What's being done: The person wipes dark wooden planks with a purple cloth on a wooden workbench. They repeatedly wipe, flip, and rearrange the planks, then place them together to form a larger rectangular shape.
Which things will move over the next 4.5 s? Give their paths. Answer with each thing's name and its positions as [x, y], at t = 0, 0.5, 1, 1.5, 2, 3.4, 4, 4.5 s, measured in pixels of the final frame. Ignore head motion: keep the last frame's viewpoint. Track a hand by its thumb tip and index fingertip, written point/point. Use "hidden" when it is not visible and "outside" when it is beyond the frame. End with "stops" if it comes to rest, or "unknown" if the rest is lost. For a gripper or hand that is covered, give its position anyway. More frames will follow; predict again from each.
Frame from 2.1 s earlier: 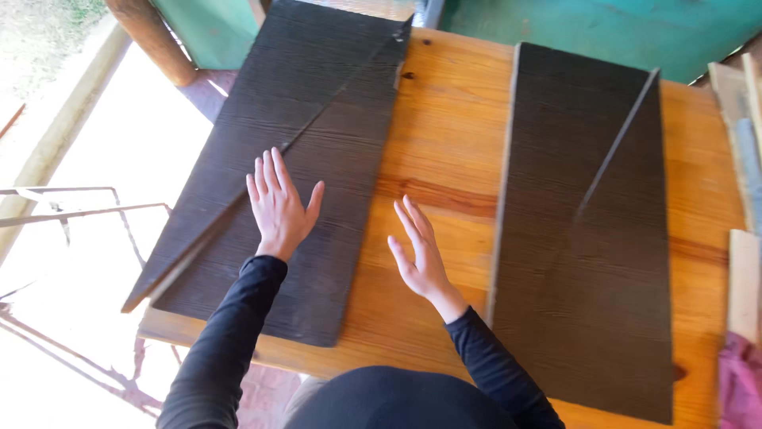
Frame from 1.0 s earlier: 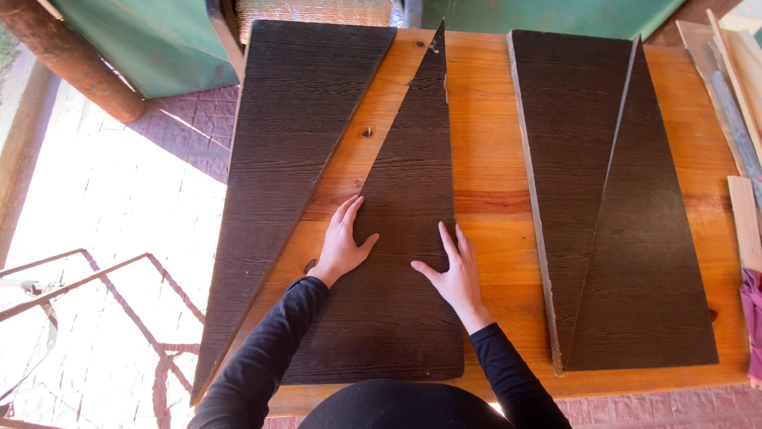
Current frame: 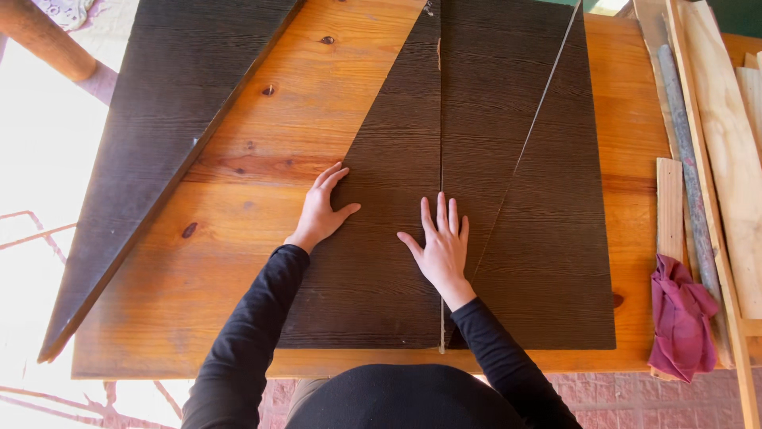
purple cloth: [681, 317] [681, 317] [681, 317] [681, 317] [681, 317] [674, 315] [649, 259] [445, 220]
left hand: [358, 207]/[347, 168] [359, 207]/[348, 170] [370, 213]/[366, 183] [454, 268]/[443, 230] [464, 272]/[450, 226] [621, 306]/[610, 265] [582, 267]/[565, 229] [369, 230]/[352, 199]
right hand: [398, 234]/[423, 201] [399, 234]/[424, 199] [409, 234]/[429, 197] [476, 250]/[493, 220] [478, 255]/[494, 220] [664, 301]/[675, 282] [647, 247]/[658, 222] [438, 209]/[438, 181]

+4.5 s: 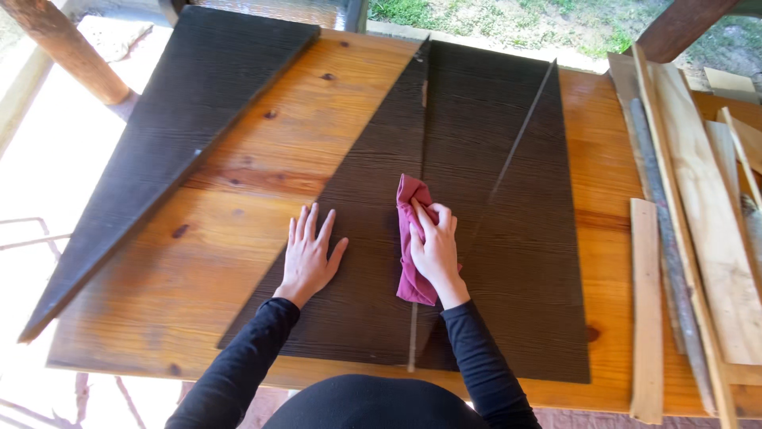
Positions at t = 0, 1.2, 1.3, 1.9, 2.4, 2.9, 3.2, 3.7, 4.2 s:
purple cloth: [419, 238] [261, 174] [227, 172] [242, 92] [289, 36] [256, 45] [286, 35] [254, 38] [214, 28]
left hand: [346, 242]/[333, 212] [169, 172]/[143, 133] [145, 177]/[120, 139] [202, 120]/[193, 91] [254, 70]/[256, 52] [250, 72]/[250, 53] [231, 74]/[235, 55] [217, 75]/[218, 54] [201, 87]/[203, 61]
right hand: [412, 227]/[413, 201] [263, 163]/[262, 135] [229, 161]/[229, 133] [241, 86]/[239, 62] [281, 26]/[281, 16] [251, 41]/[243, 28] [280, 24]/[279, 14] [243, 32]/[244, 26] [203, 22]/[202, 13]

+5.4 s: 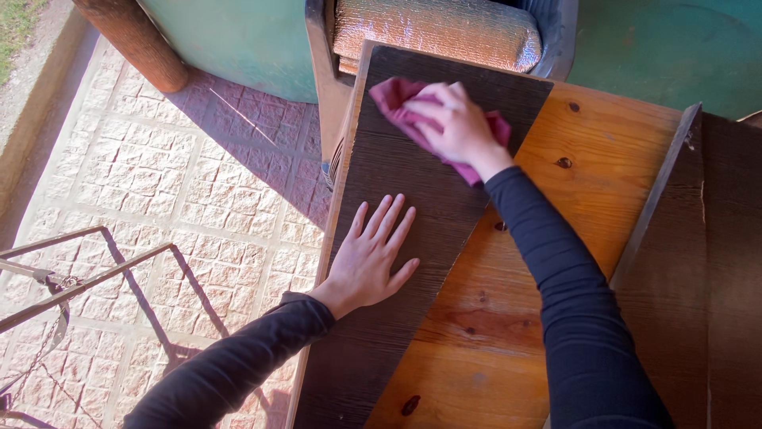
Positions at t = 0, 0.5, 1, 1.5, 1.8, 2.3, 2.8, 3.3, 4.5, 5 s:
purple cloth: [435, 125] [411, 177] [443, 145] [425, 183] [401, 222] [423, 217] [371, 325] [334, 401] outside outside
left hand: [418, 262]/[415, 210] [419, 318]/[417, 259] [417, 319]/[417, 260] [409, 358]/[403, 297] [385, 357]/[394, 316] [357, 410]/[377, 365] outside/[360, 408] outside outside outside
right hand: [417, 124]/[407, 107] [389, 176]/[377, 160] [425, 136]/[417, 119] [407, 174]/[398, 156] [379, 208]/[365, 191] [403, 190]/[391, 173] [356, 284]/[336, 274] [330, 355]/[304, 347] outside outside

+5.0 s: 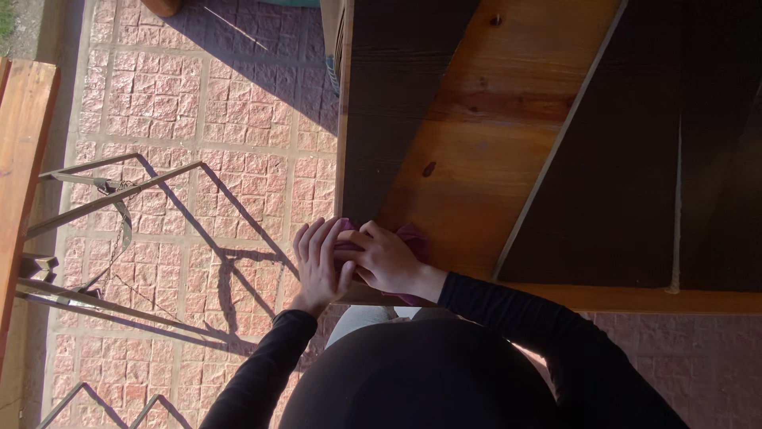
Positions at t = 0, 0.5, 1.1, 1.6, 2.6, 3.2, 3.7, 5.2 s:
purple cloth: [375, 250] [487, 211] [703, 215] [689, 223] outside outside outside outside
left hand: [356, 264]/[339, 221] [429, 236]/[419, 203] [676, 217]/[670, 182] [667, 229]/[659, 193] outside outside outside [412, 87]/[376, 58]
right hand: [352, 265]/[331, 257] [484, 200]/[477, 180] [709, 202]/[718, 180] [689, 212]/[700, 187] outside outside outside [519, 108]/[533, 64]

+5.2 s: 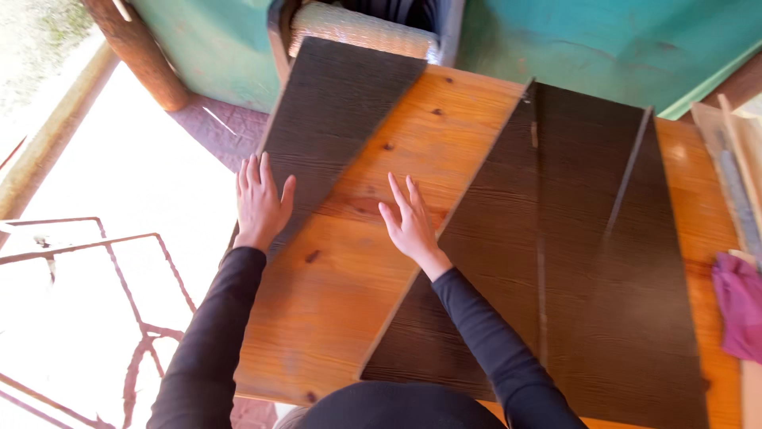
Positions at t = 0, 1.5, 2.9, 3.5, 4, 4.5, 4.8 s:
dark triangular plank: [319, 131] [399, 146] [448, 160] stops
left hand: [295, 179]/[265, 153] [375, 151]/[357, 127] [460, 238]/[453, 202] [529, 302]/[538, 277] [539, 324]/[546, 299] stops
right hand: [381, 207]/[389, 173] [418, 164]/[447, 164] [490, 249]/[514, 233] [534, 296]/[551, 270] [540, 324]/[543, 292] stops

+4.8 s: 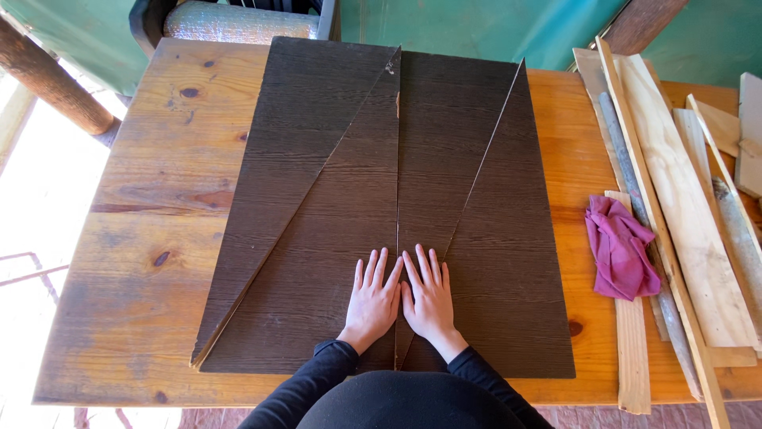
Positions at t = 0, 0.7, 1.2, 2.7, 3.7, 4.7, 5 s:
left hand: [398, 286]/[403, 260] [327, 148]/[368, 124] [326, 150]/[368, 127] [416, 162]/[394, 126] [401, 151]/[385, 117] [293, 149]/[334, 109] [292, 150]/[335, 111]
right hand: [404, 285]/[403, 254] [480, 156]/[454, 134] [471, 158]/[442, 139] [399, 180]/[419, 132] [405, 165]/[428, 128] [524, 173]/[490, 135] [524, 170]/[489, 133]

